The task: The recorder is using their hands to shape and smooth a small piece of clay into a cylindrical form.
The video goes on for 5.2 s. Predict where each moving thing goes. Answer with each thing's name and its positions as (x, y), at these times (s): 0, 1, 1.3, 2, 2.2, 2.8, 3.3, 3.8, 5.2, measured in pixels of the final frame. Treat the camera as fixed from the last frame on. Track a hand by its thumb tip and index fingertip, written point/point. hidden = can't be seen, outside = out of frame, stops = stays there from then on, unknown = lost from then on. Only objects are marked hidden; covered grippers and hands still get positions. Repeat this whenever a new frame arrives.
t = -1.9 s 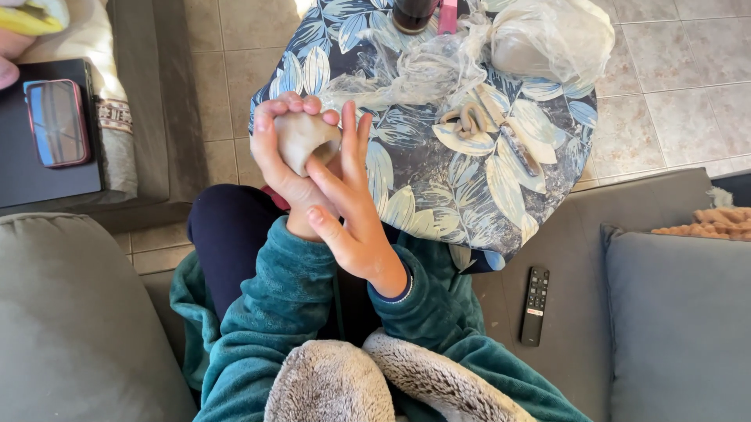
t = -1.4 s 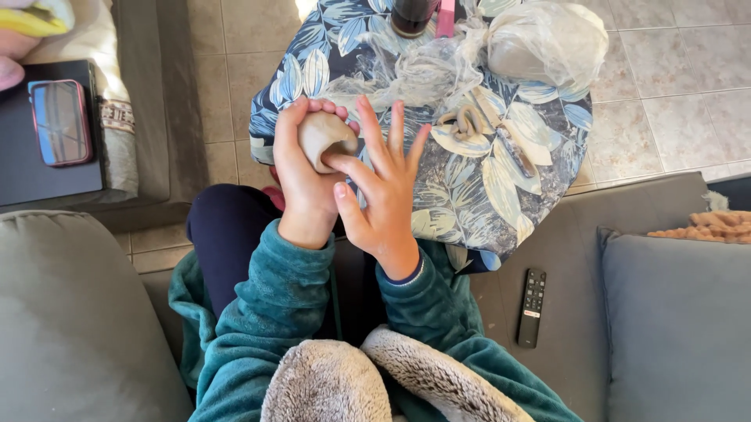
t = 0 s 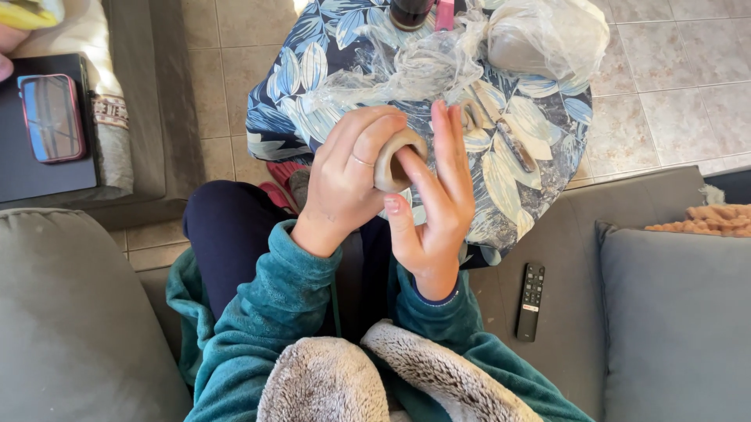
small hollow clay pot: (399, 161) (403, 172) (403, 184) (367, 143) (364, 142) (406, 172) (400, 165) (409, 177) (430, 181)
left hand: (411, 163)/(400, 119) (414, 163)/(392, 145) (421, 170)/(399, 147) (408, 151)/(373, 113) (397, 142)/(358, 105) (422, 164)/(407, 132) (419, 167)/(406, 125) (430, 171)/(419, 138) (431, 190)/(437, 164)
right hand: (389, 188)/(399, 147) (412, 205)/(384, 197) (413, 226)/(389, 203) (400, 204)/(378, 162) (354, 224)/(332, 181) (420, 214)/(404, 150) (458, 212)/(410, 183) (403, 195)/(429, 121) (416, 207)/(440, 126)

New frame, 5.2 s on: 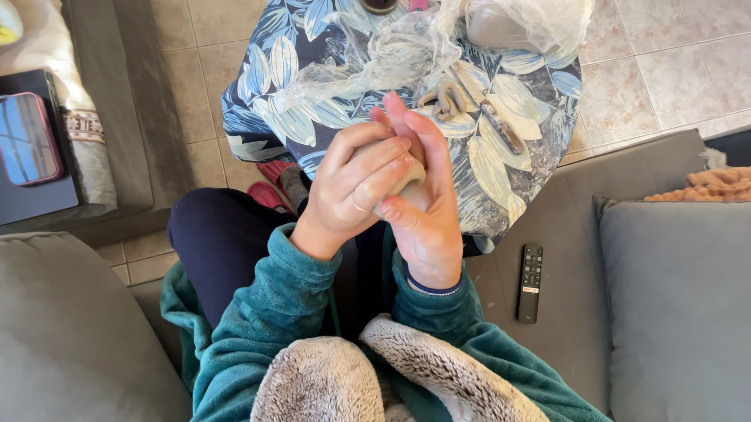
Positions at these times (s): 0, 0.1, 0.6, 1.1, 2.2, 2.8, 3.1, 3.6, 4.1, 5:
small hollow clay pot: (401, 178) (396, 179) (360, 140) (360, 141) (397, 173) (392, 169) (383, 172) (386, 162) (393, 153) (381, 151)
left hand: (406, 187)/(406, 161) (405, 183)/(401, 155) (373, 129)/(343, 104) (367, 137)/(348, 104) (411, 169)/(409, 130) (407, 166)/(356, 129) (409, 169)/(343, 141) (403, 163)/(335, 111) (384, 159)/(390, 108) (392, 162)/(366, 74)
right hand: (386, 207)/(408, 121) (370, 218)/(400, 118) (378, 171)/(357, 143) (374, 185)/(356, 160) (415, 154)/(418, 124) (427, 177)/(402, 136) (420, 193)/(393, 147) (428, 214)/(382, 205) (395, 156)/(397, 114) (379, 189)/(390, 112)

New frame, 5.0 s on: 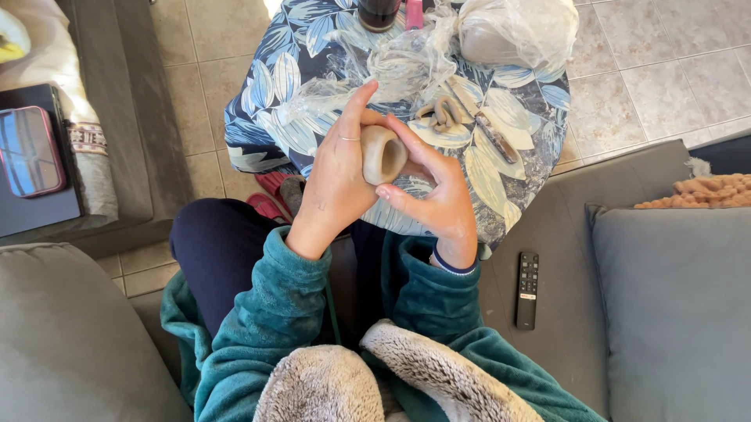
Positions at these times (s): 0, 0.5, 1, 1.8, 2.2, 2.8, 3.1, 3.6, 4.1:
small hollow clay pot: (383, 155) (386, 147) (389, 153) (409, 165) stops
left hand: (393, 165)/(369, 80) (409, 170)/(390, 90) (410, 170)/(399, 130) (422, 186)/(416, 145) (420, 197)/(414, 125) (408, 159)/(411, 150) (402, 157)/(403, 156) (401, 162)/(406, 158) (393, 150)/(400, 146)
right hand: (381, 191)/(392, 118) (398, 177)/(412, 121) (440, 146)/(434, 130) (429, 147)/(435, 149) (429, 143)/(429, 141) (438, 139)/(415, 144) (439, 140)/(413, 159) (443, 143)/(412, 161) (455, 138)/(411, 153)

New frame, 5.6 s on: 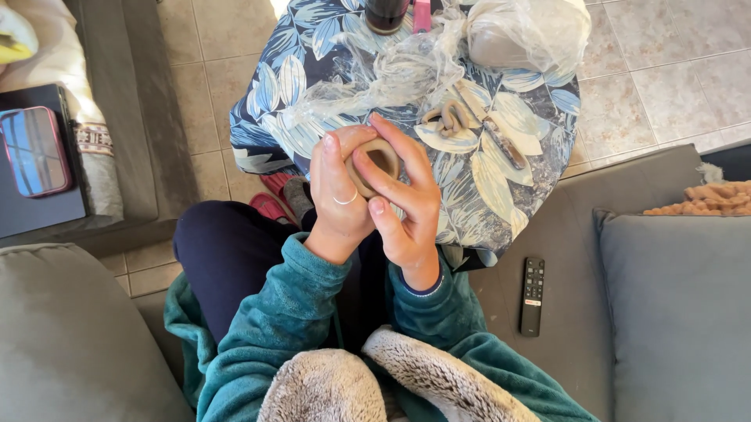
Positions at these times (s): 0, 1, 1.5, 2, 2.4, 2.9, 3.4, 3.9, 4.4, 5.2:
small hollow clay pot: (373, 166) (374, 174) (385, 168) (369, 157) (362, 166) (336, 155) (383, 131) (385, 159) (394, 173) (389, 162)
left hand: (393, 161)/(329, 134) (397, 178)/(355, 148) (415, 174)/(354, 128) (400, 166)/(295, 85) (401, 179)/(293, 100) (376, 141)/(256, 137) (411, 156)/(348, 84) (413, 164)/(387, 112) (406, 172)/(400, 135) (397, 166)/(392, 125)
right hand: (373, 200)/(358, 155) (385, 202)/(370, 136) (472, 184)/(425, 170) (433, 173)/(393, 132) (434, 186)/(386, 175) (391, 223)/(346, 201) (377, 157)/(405, 105) (404, 180)/(409, 115) (411, 165)/(412, 134) (421, 205)/(387, 179)

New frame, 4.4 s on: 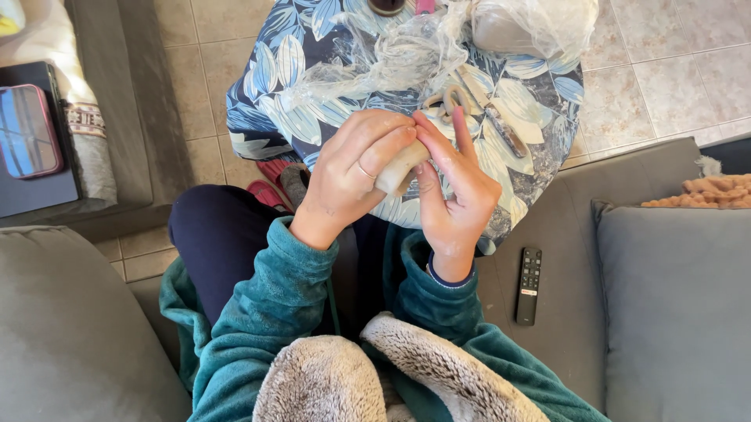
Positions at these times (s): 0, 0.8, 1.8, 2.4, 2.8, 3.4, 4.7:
small hollow clay pot: (401, 165) (396, 154) (347, 129) (359, 134) (361, 141) (366, 136) (347, 162)
left hand: (412, 165)/(409, 127) (403, 159)/(400, 116) (300, 92)/(353, 91) (318, 119)/(349, 111) (321, 117)/(349, 114) (327, 115)/(334, 92) (299, 143)/(333, 143)
right hand: (418, 158)/(420, 125) (429, 199)/(395, 171) (339, 162)/(349, 143) (355, 157)/(369, 148) (368, 174)/(363, 140) (376, 170)/(376, 127) (365, 167)/(370, 140)

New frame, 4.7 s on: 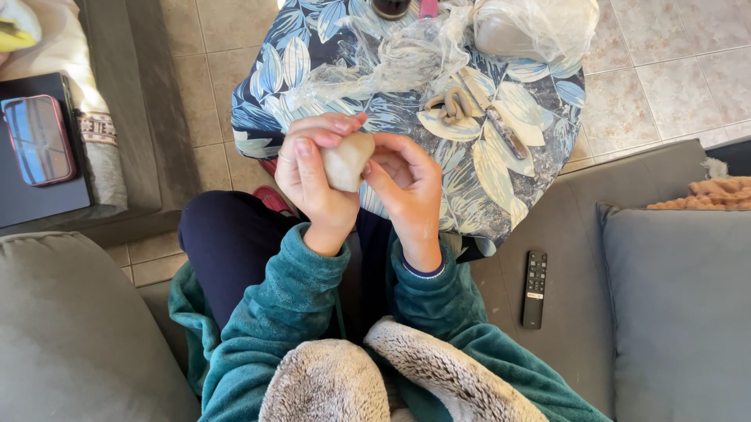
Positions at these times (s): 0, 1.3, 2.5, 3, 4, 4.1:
small hollow clay pot: (347, 161) (377, 170) (404, 174) (398, 171) stops
left hand: (300, 143)/(333, 142) (350, 133)/(374, 150) (415, 184)/(420, 118) (414, 176)/(387, 105) (409, 168)/(367, 133) (409, 169)/(365, 128)
right hand: (365, 166)/(370, 140) (386, 173)/(391, 167) (415, 164)/(426, 150) (412, 164)/(408, 142) (402, 164)/(410, 150) (402, 165)/(405, 154)

